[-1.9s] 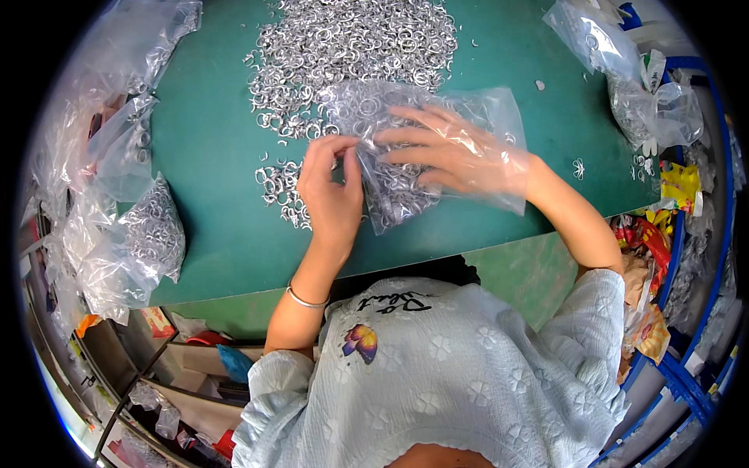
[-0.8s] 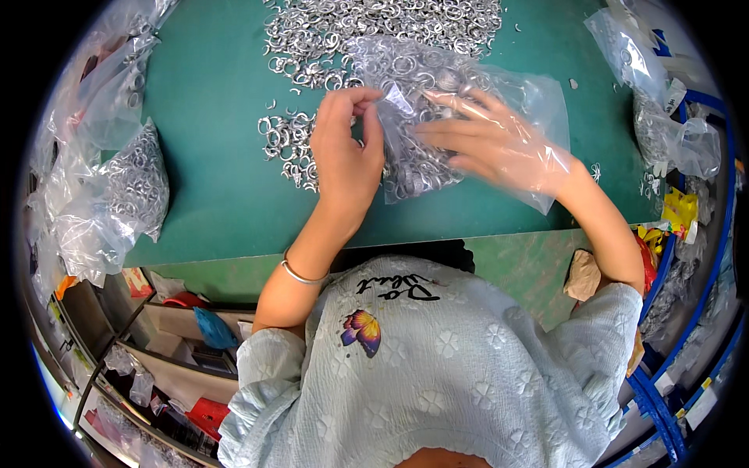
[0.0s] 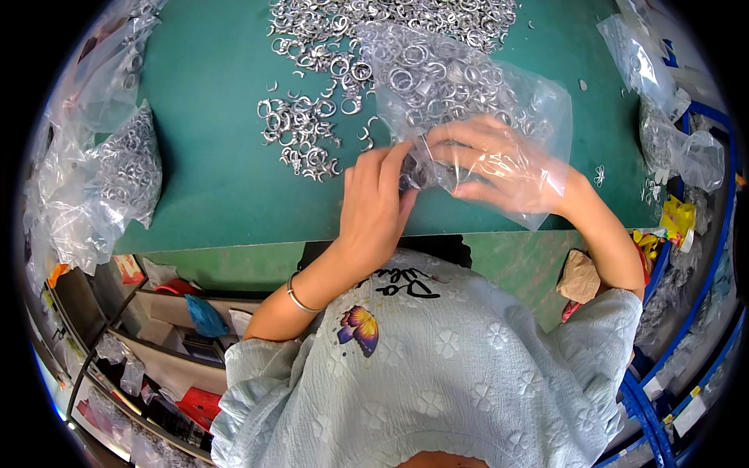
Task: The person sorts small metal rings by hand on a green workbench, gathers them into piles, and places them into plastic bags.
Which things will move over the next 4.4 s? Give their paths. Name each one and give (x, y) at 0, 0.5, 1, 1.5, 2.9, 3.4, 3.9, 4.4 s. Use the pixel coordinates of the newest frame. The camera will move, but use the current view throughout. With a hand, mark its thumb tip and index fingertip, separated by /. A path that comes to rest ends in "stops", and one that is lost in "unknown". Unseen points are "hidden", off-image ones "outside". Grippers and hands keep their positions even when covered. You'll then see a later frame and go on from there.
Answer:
left hand: (408, 190)/(411, 148) (398, 187)/(399, 173) (392, 189)/(391, 186) (391, 190)/(391, 192) (387, 194)/(392, 193) stops
right hand: (457, 193)/(442, 159) (451, 177)/(435, 148) (441, 173)/(424, 148) (438, 162)/(427, 145) (452, 128)/(450, 114) (437, 119)/(424, 76) (432, 132)/(411, 87) (432, 112)/(416, 64)

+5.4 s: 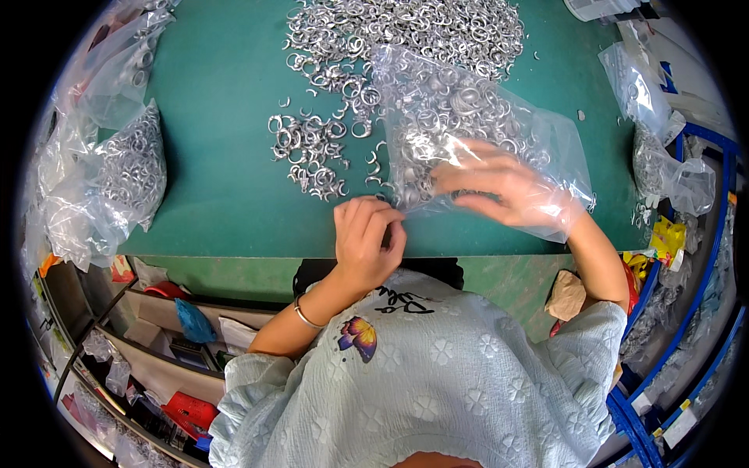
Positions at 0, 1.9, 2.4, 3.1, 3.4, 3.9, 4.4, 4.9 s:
left hand: (391, 220)/(398, 216) (390, 226)/(398, 220) (391, 224)/(398, 219) (389, 227)/(398, 217) (432, 179)/(425, 127) (396, 134)/(403, 93) (396, 157)/(382, 104) (407, 175)/(381, 118)
right hand: (462, 207)/(437, 187) (441, 210)/(429, 176) (472, 158)/(473, 106) (489, 169)/(470, 138) (440, 167)/(430, 118) (473, 231)/(444, 213) (575, 153)/(529, 147) (569, 175)/(542, 155)

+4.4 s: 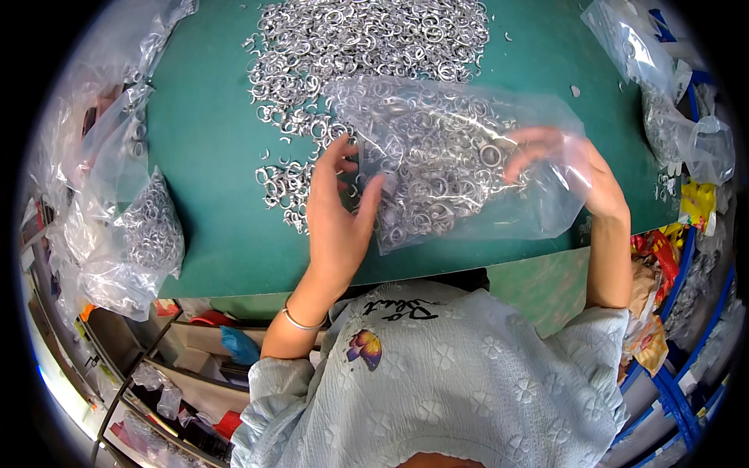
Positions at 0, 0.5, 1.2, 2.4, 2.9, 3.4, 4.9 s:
clear plastic bag of metal rings: (456, 161) (452, 164) (370, 214) (370, 178) (341, 246) (329, 209) (335, 199)
left hand: (378, 185)/(348, 138) (390, 201)/(350, 153) (342, 139)/(378, 110) (320, 119)/(351, 82) (299, 194)/(247, 122) (241, 192)/(207, 160) (344, 182)/(384, 137)
right hand: (560, 145)/(510, 147) (540, 184)/(505, 166) (407, 353)/(376, 339) (338, 85)/(309, 54) (380, 199)/(327, 141) (445, 157)/(412, 132) (417, 119)/(415, 121)

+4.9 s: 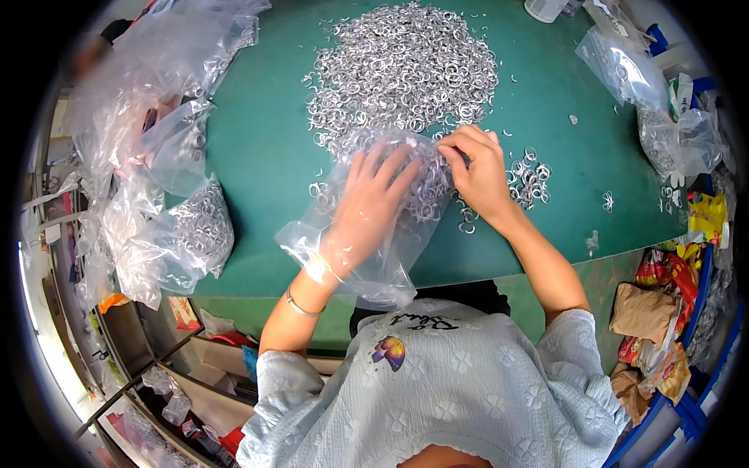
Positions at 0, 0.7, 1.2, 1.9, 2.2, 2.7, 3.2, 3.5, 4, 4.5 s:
clear plastic bag of metal rings: (377, 211) (378, 222) (380, 223) (384, 224) stops
left hand: (385, 197)/(419, 160) (382, 227)/(407, 191) (371, 251)/(390, 221) (404, 225)/(421, 191) (420, 244)/(443, 211) (419, 223)/(440, 188) (410, 280)/(435, 255) (413, 254)/(429, 214) (409, 282)/(430, 251) (406, 266)/(424, 237)
right hand: (444, 149)/(443, 150) (448, 152)/(450, 153) (448, 152)/(449, 151) (457, 152)/(453, 151) stops

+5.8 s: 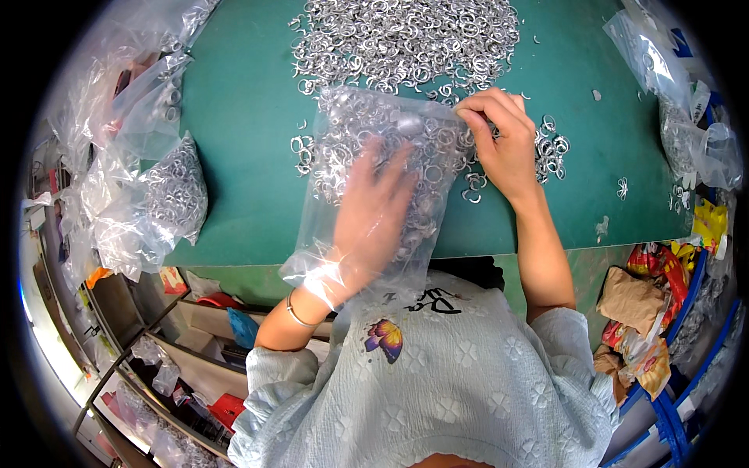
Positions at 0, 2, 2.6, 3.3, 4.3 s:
left hand: (388, 207)/(419, 173) (382, 173)/(395, 139) (384, 181)/(385, 141) (404, 176)/(401, 139) (371, 217)/(378, 181)

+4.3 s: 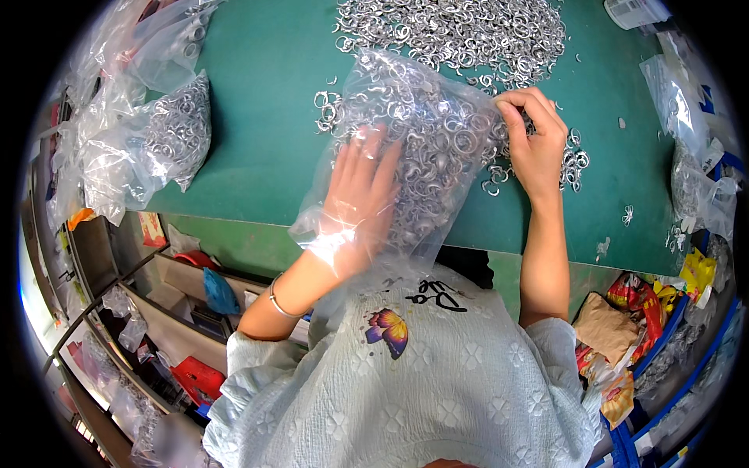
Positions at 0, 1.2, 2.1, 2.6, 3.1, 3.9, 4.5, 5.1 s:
left hand: (385, 189)/(401, 153) (392, 166)/(403, 144) (381, 139)/(394, 113) (413, 123)/(429, 97) (381, 163)/(393, 141) (417, 118)/(416, 101) (400, 112)/(412, 85) (399, 183)/(418, 151)

